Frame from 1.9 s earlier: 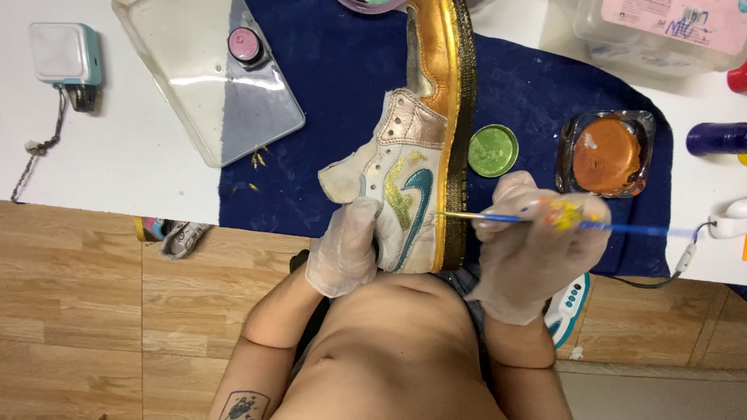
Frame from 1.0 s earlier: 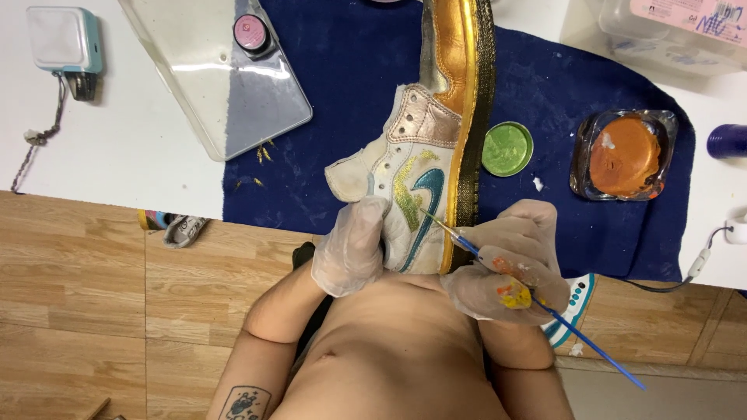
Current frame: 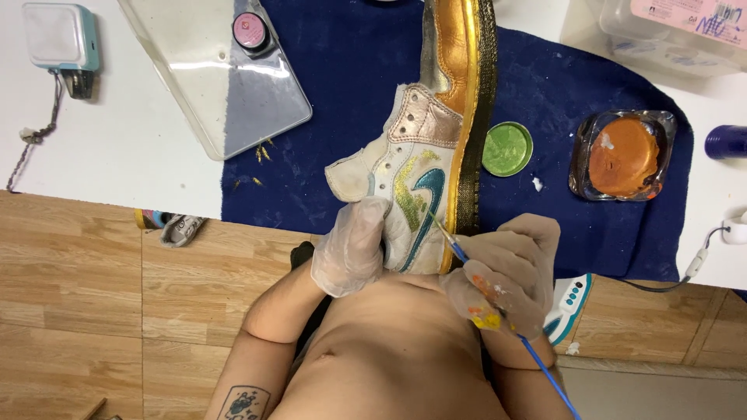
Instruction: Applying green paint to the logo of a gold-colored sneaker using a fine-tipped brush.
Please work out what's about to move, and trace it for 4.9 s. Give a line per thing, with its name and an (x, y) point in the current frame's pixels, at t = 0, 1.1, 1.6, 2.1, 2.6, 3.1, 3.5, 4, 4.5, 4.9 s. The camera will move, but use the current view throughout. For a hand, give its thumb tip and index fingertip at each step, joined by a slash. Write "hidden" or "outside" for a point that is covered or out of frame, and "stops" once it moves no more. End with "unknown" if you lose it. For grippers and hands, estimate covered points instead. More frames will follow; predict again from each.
gold and white sneaker: (433, 139) (413, 143) (413, 139) (414, 135) (429, 138) stops
blue fine-tipped paintbrush: (504, 313) (480, 322) (482, 321) (479, 319) (494, 319) (491, 325) (483, 323) (491, 323) (480, 321) (465, 326)
left hand: (383, 200)/(395, 258) (361, 200)/(385, 261) (360, 188)/(401, 180) (361, 189)/(402, 187) (385, 192)/(405, 253) (388, 192)/(404, 246) (374, 195)/(410, 207) (376, 196)/(390, 241) (376, 195)/(394, 255) (379, 197)/(393, 258)
right hand: (460, 323)/(461, 272) (450, 271)/(464, 272) (442, 296)/(451, 271) (431, 279)/(447, 266) (458, 257)/(444, 269) (435, 252)/(458, 278) (429, 256)/(460, 278) (449, 263)/(457, 276) (460, 273)/(459, 285) (450, 277)/(452, 301)

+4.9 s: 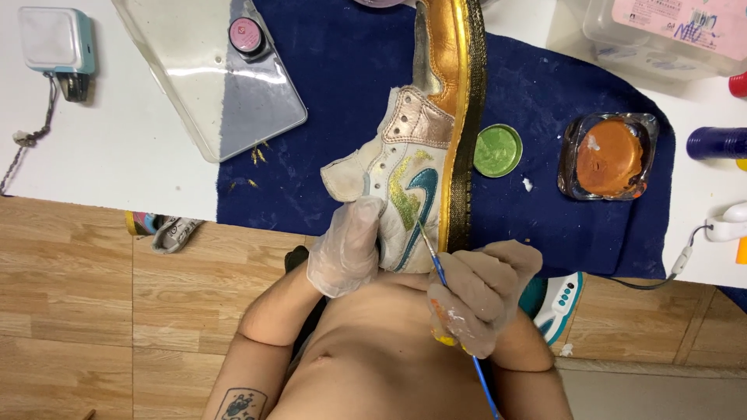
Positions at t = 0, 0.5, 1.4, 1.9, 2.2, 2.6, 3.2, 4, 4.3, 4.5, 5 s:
gold and white sneaker: (427, 141) (427, 141) (425, 141) (412, 141) (408, 140) (401, 140) (404, 138) (412, 138) (422, 141) stops
blue fine-tipped paintbrush: (461, 321) (460, 323) (460, 318) (453, 322) (449, 325) (451, 325) (463, 327) (480, 337) (475, 325) (468, 323) (474, 330)
left hand: (375, 197)/(390, 257) (377, 200)/(391, 258) (378, 191)/(398, 250) (364, 193)/(388, 260) (357, 189)/(398, 192) (353, 190)/(388, 166) (353, 189)/(387, 163) (366, 188)/(396, 217) (375, 197)/(393, 256) (373, 198)/(385, 263) (365, 196)/(391, 231)
right hand: (446, 273)/(448, 296) (443, 279)/(440, 300) (440, 287)/(433, 284) (421, 313)/(413, 279) (425, 271)/(433, 280) (422, 271)/(429, 281) (448, 273)/(432, 280) (432, 278)/(434, 296) (447, 276)/(454, 285) (440, 274)/(442, 277) (438, 274)/(444, 281)

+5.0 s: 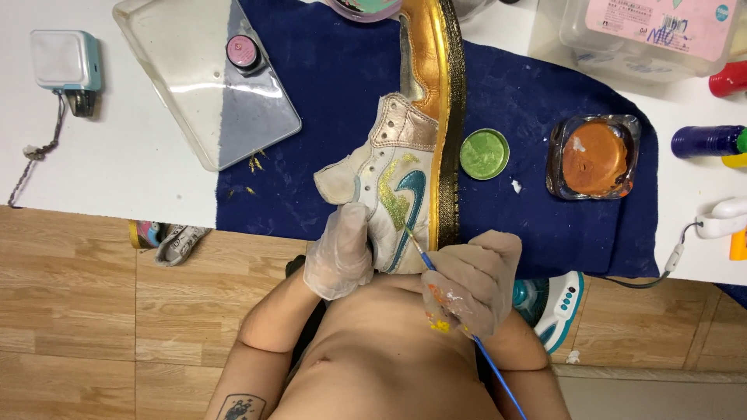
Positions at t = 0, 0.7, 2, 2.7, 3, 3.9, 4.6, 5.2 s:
blue fine-tipped paintbrush: (467, 324) (466, 323) (462, 321) (475, 324) (475, 323) (484, 314) (475, 318) (470, 319)
left hand: (360, 199)/(387, 233) (356, 202)/(395, 216) (359, 202)/(376, 258) (361, 201)/(380, 263) (360, 201)/(391, 226) (354, 201)/(378, 258) stops
right hand: (431, 271)/(437, 277) (427, 266)/(439, 277) (426, 268)/(433, 274) (436, 266)/(437, 283) (423, 270)/(436, 278) (411, 266)/(442, 272) (450, 271)/(439, 274) (427, 279)/(443, 274)

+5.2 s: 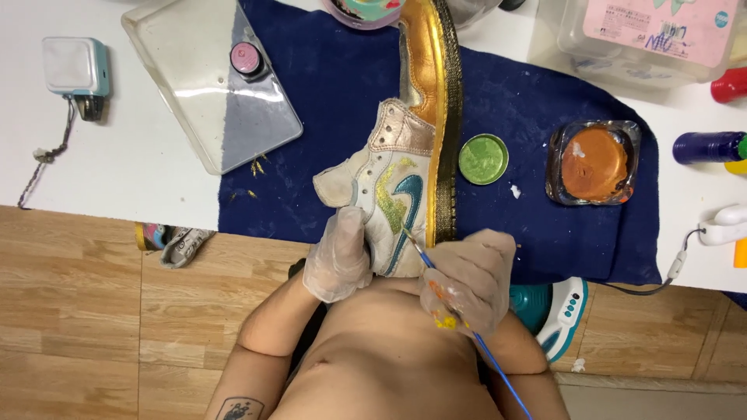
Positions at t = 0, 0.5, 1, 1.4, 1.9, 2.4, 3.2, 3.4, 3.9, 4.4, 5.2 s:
gold and white sneaker: (411, 150) (411, 147) (408, 143) (399, 138) (406, 140) (415, 141) (418, 142) (419, 141) (416, 139) (422, 144) (380, 213)
blue fine-tipped paintbrush: (468, 323) (464, 319) (494, 308) (512, 220) (503, 205) (509, 225) (514, 188) (509, 189) (517, 194) (515, 197) (502, 218)
left hand: (356, 204)/(379, 264) (366, 198)/(388, 256) (356, 179)/(397, 157) (369, 178)/(395, 156) (373, 181)/(393, 170) (375, 193)/(377, 173) (391, 196)/(395, 175) (389, 199)/(393, 179) (382, 200)/(389, 179) (375, 203)/(384, 182) (356, 218)/(374, 217)
right hand: (426, 283)/(442, 278) (419, 272)/(440, 273) (478, 292)/(465, 275) (487, 216)/(486, 206) (497, 202)/(483, 202) (457, 221)/(453, 215) (466, 179)/(448, 190) (467, 185)/(451, 193) (508, 186)/(480, 193) (514, 186)/(491, 199) (511, 219)/(490, 228)

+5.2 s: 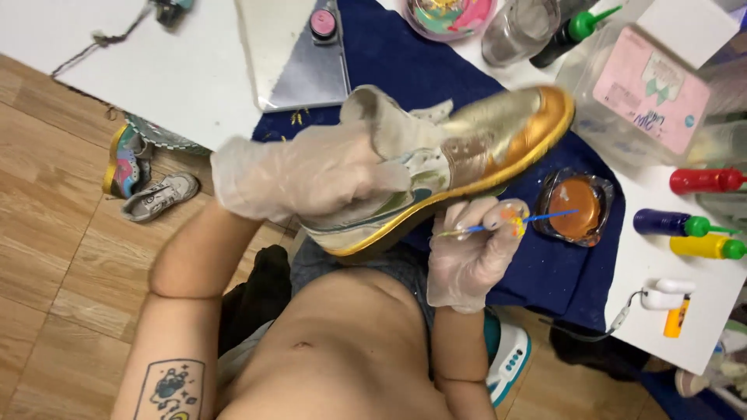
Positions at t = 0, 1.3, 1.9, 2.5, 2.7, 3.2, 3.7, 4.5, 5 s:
gold and white sneaker: (430, 173) (440, 186) (442, 184) (433, 182) (432, 184) (418, 185) (403, 149) (428, 151) (431, 155)
blue fine-tipped paintbrush: (509, 223) (505, 297) (509, 290) (508, 278) (505, 276) (511, 279) (610, 280) (552, 224) (553, 234)
left hand: (412, 168)/(419, 178) (412, 106)/(427, 128) (417, 102)/(427, 137) (422, 136)/(433, 136) (415, 135)/(428, 135) (366, 126)/(385, 141) (386, 169)/(387, 176) (393, 181)/(388, 211) (388, 191)/(380, 240)
right hand: (517, 224)/(496, 230) (483, 306)/(465, 288) (488, 299)/(465, 280) (492, 283)/(474, 271) (493, 280)/(475, 268) (499, 284)/(478, 273) (600, 262)/(572, 257) (531, 189)/(530, 201) (537, 197)/(534, 208)

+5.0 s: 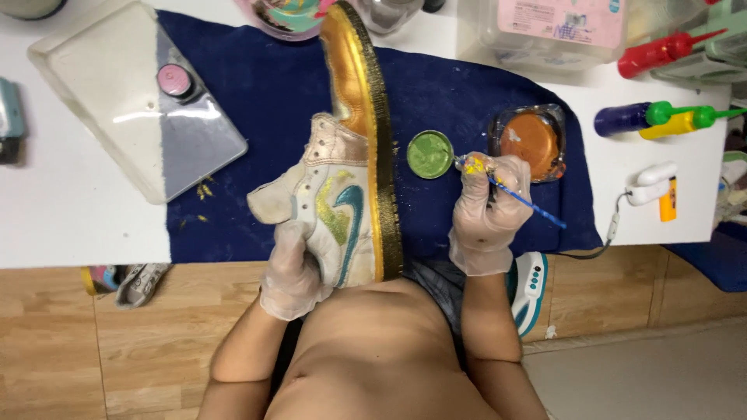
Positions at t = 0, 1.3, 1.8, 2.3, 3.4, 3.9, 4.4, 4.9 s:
gold and white sneaker: (348, 163) (351, 162) (355, 162) (355, 161) (332, 162) (331, 160) (338, 160) (352, 157)
blue fine-tipped paintbrush: (504, 189) (441, 268) (462, 265) (454, 267) (426, 275) (423, 267) (419, 263) (439, 267)
left hand: (321, 220)/(335, 274) (319, 227)/(330, 286) (318, 219)/(338, 255) (315, 218)/(339, 247) (312, 213)/(334, 267) (323, 217)/(342, 267) (322, 217)/(344, 263) (321, 215)/(347, 252)
right hand: (475, 157)/(478, 168) (406, 238)/(395, 243) (461, 241)/(452, 226) (439, 239)/(433, 237) (382, 255)/(372, 238) (386, 258)/(375, 234) (390, 266)/(375, 245) (384, 251)/(396, 245)

